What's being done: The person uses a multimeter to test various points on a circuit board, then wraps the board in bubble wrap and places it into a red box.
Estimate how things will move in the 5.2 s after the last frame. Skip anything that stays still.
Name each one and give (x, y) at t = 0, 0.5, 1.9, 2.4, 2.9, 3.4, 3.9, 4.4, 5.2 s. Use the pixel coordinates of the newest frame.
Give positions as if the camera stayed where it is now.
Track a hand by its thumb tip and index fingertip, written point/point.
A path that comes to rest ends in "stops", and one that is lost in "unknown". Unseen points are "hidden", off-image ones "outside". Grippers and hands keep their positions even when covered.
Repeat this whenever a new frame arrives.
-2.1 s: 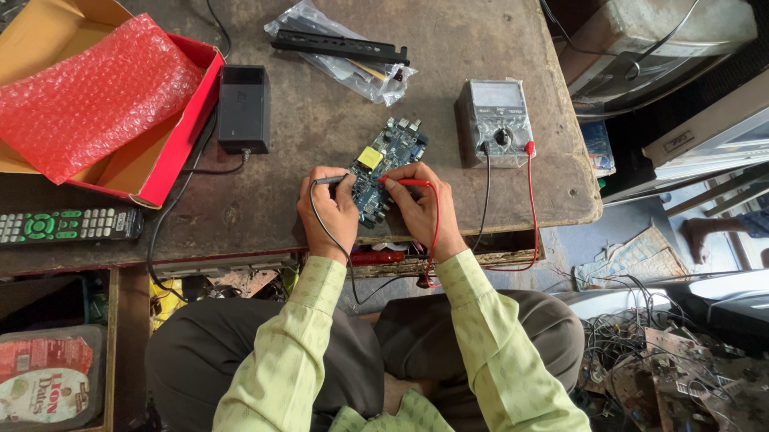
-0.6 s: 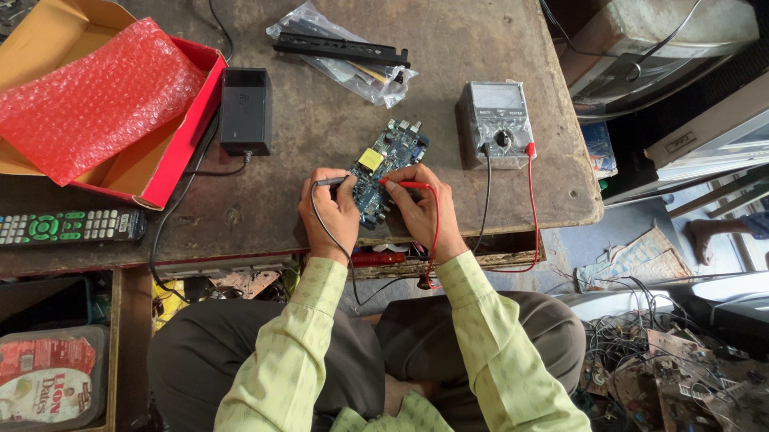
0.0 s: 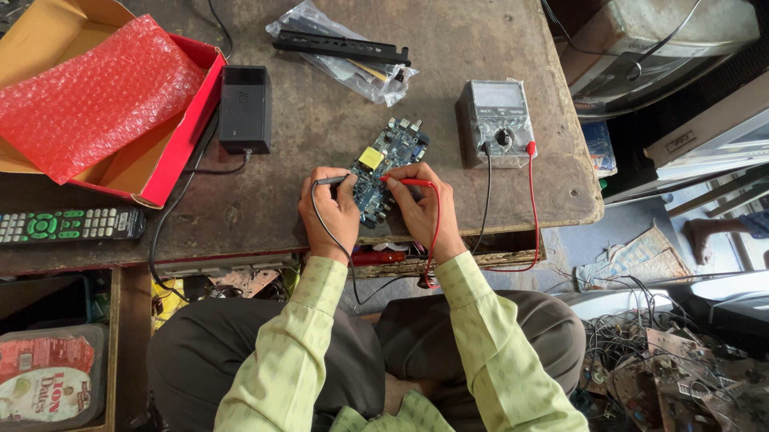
black multimeter probe: (333, 179) (333, 178) (359, 175) (364, 184) (369, 188) (365, 188) (359, 190) (369, 188) (357, 172)
red multimeter probe: (405, 181) (404, 182) (430, 179) (434, 188) (439, 190) (436, 191) (431, 192) (439, 190) (440, 202)
left hand: (353, 174)/(344, 172) (351, 173)/(342, 170) (378, 169)/(370, 168) (383, 178)/(375, 177) (389, 181)/(380, 181) (385, 180)/(377, 180) (379, 183)/(371, 182) (389, 181)/(381, 180) (383, 161)/(372, 157)
right hand: (392, 181)/(395, 176) (391, 181)/(392, 177) (415, 180)/(416, 176) (420, 187)/(420, 184) (426, 191)/(426, 187) (423, 190)/(425, 185) (417, 191)/(418, 186) (424, 190)/(425, 186) (430, 211)/(428, 196)

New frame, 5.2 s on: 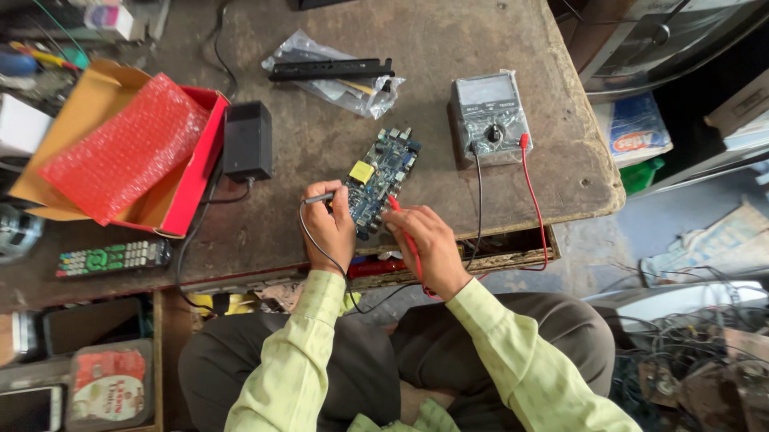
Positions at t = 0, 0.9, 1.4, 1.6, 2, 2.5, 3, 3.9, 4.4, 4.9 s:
black multimeter probe: (321, 197) (303, 173) (311, 179) (307, 178) (310, 180) (315, 183) (323, 188) (334, 192) stops
left hand: (344, 184)/(335, 181) (343, 167)/(333, 173) (344, 178)/(333, 179) (341, 176)/(328, 179) (341, 181)/(330, 178) (344, 181)/(334, 179) (348, 189)/(339, 186) (352, 192)/(344, 189) stops
right hand: (394, 229)/(387, 214) (378, 240)/(378, 218) (383, 232)/(392, 219) (382, 232)/(390, 220) (381, 232)/(388, 218) (380, 230)/(387, 218) (383, 229)/(388, 216) stops

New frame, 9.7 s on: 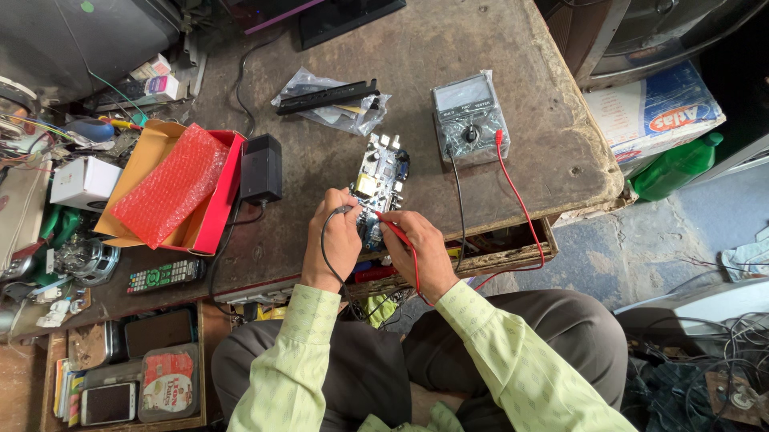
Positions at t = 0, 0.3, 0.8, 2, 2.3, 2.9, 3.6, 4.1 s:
black multimeter probe: (342, 209) (342, 209) (342, 210) (316, 200) (324, 198) (339, 193) (336, 195) (327, 197)
red multimeter probe: (392, 227) (392, 228) (392, 228) (398, 233) (406, 230) (428, 212) (418, 195) (414, 199)
left hand: (358, 207)/(347, 202) (357, 208)/(346, 204) (358, 208)/(346, 204) (344, 187)/(342, 189) (348, 189)/(348, 190) (358, 185)/(359, 189) (355, 186)/(356, 189) (349, 187)/(350, 189)
right hand: (383, 230)/(386, 217) (382, 230)/(385, 218) (382, 230)/(385, 219) (388, 234)/(388, 220) (400, 231)/(400, 220) (418, 212)/(412, 203) (415, 205)/(404, 191) (403, 213)/(401, 200)

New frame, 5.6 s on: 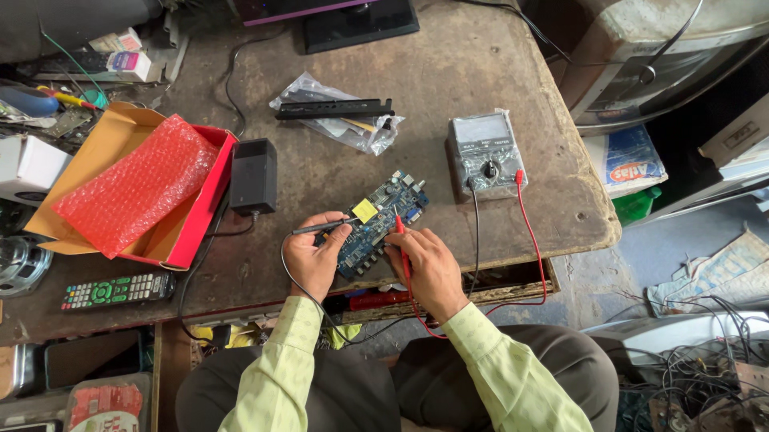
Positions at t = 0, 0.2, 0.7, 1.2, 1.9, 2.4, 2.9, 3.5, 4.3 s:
black multimeter probe: (320, 227) (317, 227) (330, 222) stops
red multimeter probe: (401, 238) (401, 238) (412, 235) (421, 233) stops
left hand: (348, 225)/(341, 217) (346, 222)/(340, 217) (354, 219)/(352, 210) (361, 217)/(359, 212) stops
right hand: (387, 252)/(389, 239) (387, 252)/(389, 239) (395, 249)/(398, 234) (402, 245)/(407, 232) stops

